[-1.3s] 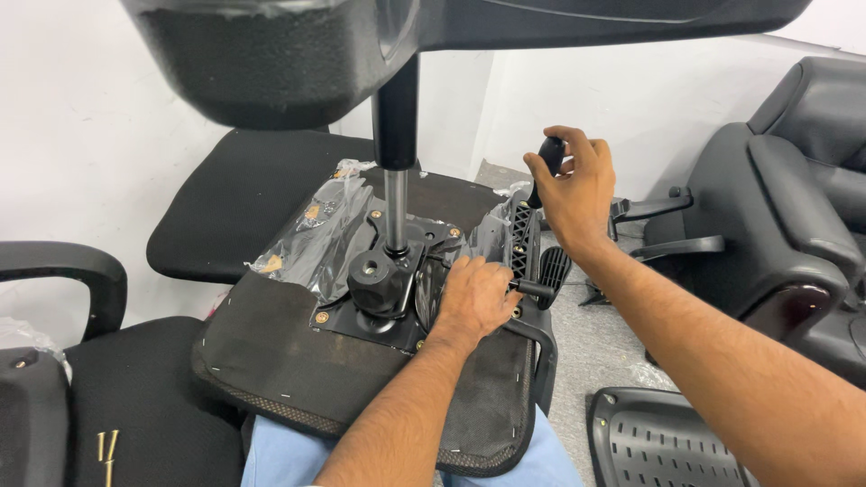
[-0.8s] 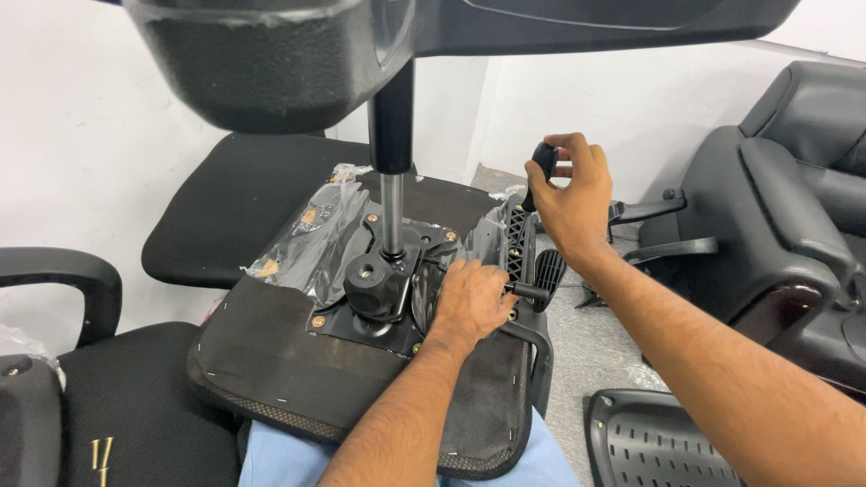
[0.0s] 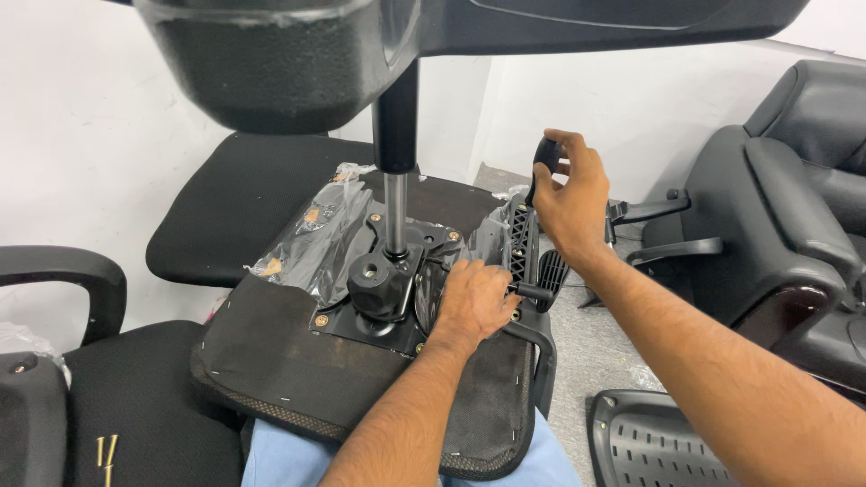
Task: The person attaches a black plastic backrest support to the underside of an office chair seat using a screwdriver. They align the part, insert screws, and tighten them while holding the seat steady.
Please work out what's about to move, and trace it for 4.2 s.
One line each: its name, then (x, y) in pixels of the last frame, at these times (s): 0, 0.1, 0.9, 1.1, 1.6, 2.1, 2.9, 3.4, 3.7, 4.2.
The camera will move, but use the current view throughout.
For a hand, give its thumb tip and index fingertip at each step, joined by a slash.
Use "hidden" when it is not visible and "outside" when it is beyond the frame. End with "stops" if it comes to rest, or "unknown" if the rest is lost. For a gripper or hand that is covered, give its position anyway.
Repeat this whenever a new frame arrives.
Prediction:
right hand: (539, 166)/(550, 134) (543, 166)/(551, 134) (535, 175)/(550, 145) (522, 171)/(553, 143) (533, 172)/(553, 142) (536, 174)/(564, 142) (551, 175)/(573, 141) (551, 181)/(565, 143) (547, 173)/(561, 141) (546, 170)/(557, 142)

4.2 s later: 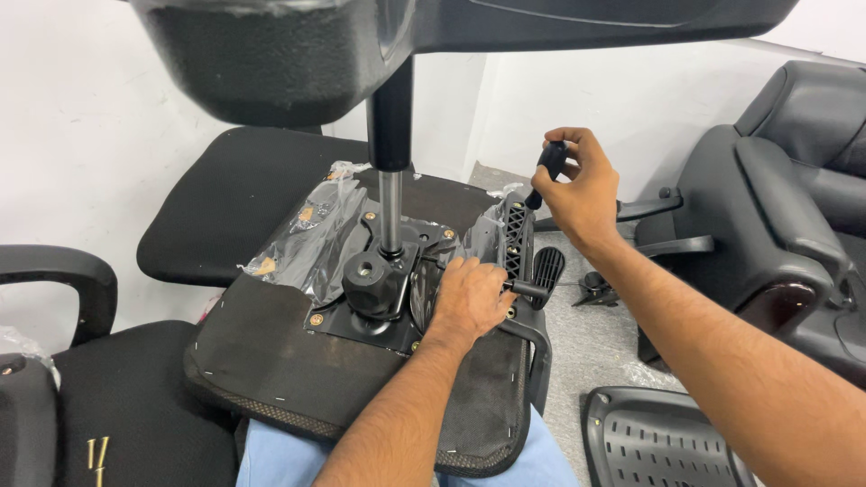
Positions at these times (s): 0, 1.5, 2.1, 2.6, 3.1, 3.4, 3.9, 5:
right hand: (541, 168)/(552, 140) (523, 172)/(543, 147) (537, 172)/(549, 135) (529, 168)/(546, 137) (527, 171)/(547, 137) (529, 171)/(543, 132) (531, 173)/(546, 130) (536, 174)/(546, 130)

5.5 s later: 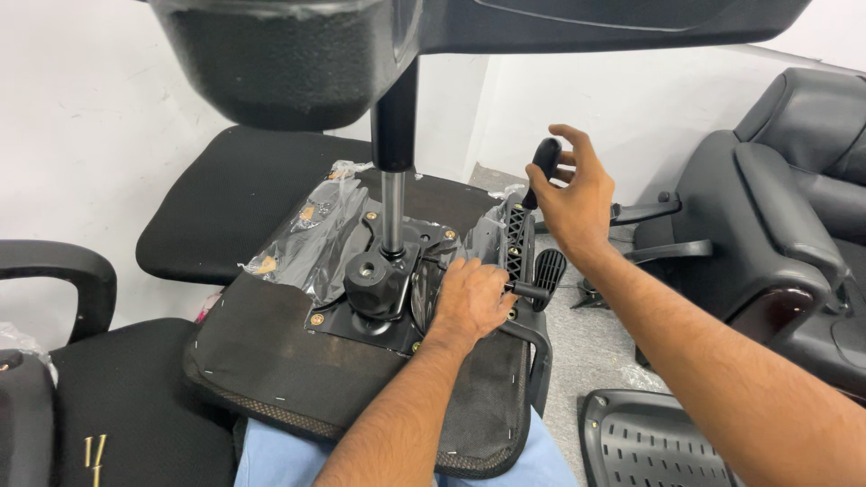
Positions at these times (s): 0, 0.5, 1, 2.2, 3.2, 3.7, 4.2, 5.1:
left hand: (512, 298)/(500, 289) (511, 298)/(499, 287) (513, 299)/(499, 288) (510, 299)/(498, 289) (474, 268)/(473, 272) (480, 265)/(480, 253) (483, 270)/(489, 265) (481, 273)/(475, 276)
right hand: (530, 170)/(555, 131) (523, 172)/(552, 144) (535, 173)/(540, 141) (530, 172)/(544, 141) (537, 172)/(546, 147) (548, 171)/(566, 143) stops

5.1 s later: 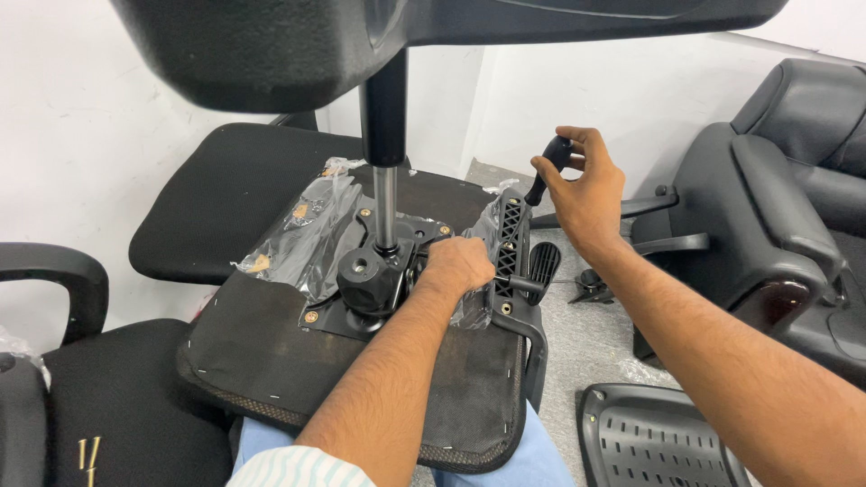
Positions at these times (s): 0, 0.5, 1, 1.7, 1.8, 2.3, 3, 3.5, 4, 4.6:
black-handled screwdriver: (541, 183) (538, 183) (537, 174) (546, 177) (560, 181) (578, 277) (553, 320) (555, 341) (550, 356) (552, 364)
left hand: (477, 268)/(472, 272) (481, 262)/(475, 264) (519, 271)/(499, 272) (496, 256)/(472, 258) (492, 260)/(476, 241) (461, 267)/(496, 233) (492, 254)/(491, 245) (496, 258)/(473, 276) (491, 260)/(470, 281) (397, 251)/(362, 230)
right hand: (536, 161)/(560, 134) (547, 160)/(551, 136) (532, 160)/(547, 124) (544, 161)/(563, 126) (561, 149)/(577, 111) (526, 229)/(542, 246) (507, 253)/(516, 277) (519, 280)/(527, 298) (509, 271)/(502, 289) (507, 265)/(502, 282)

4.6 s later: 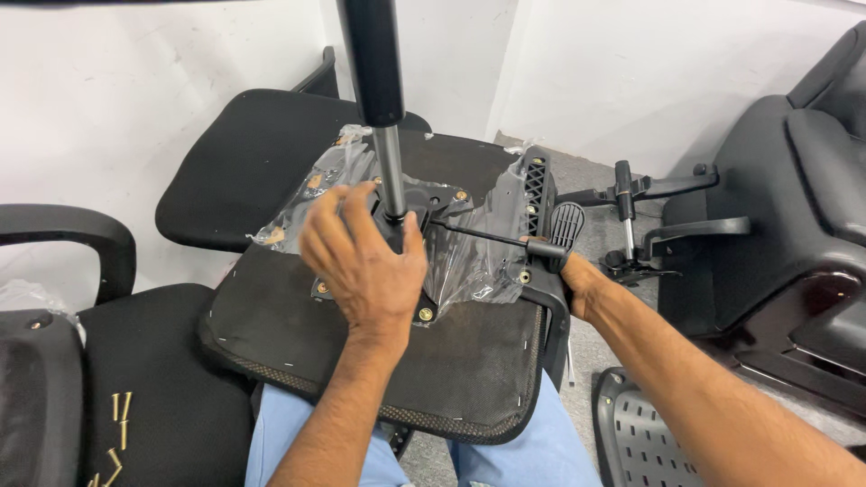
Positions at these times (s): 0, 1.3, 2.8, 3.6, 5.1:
black-handled screwdriver: (568, 345) (572, 291) (501, 380) (504, 389) (591, 191)
left hand: (405, 222)/(368, 198) (347, 173)/(337, 186) (308, 180)/(314, 194) (386, 244)/(308, 235) (403, 225)/(421, 240)
right hand: (524, 242)/(518, 259) (521, 203)/(518, 221) (488, 309)/(495, 326) (490, 308)/(494, 331) (530, 183)/(554, 192)

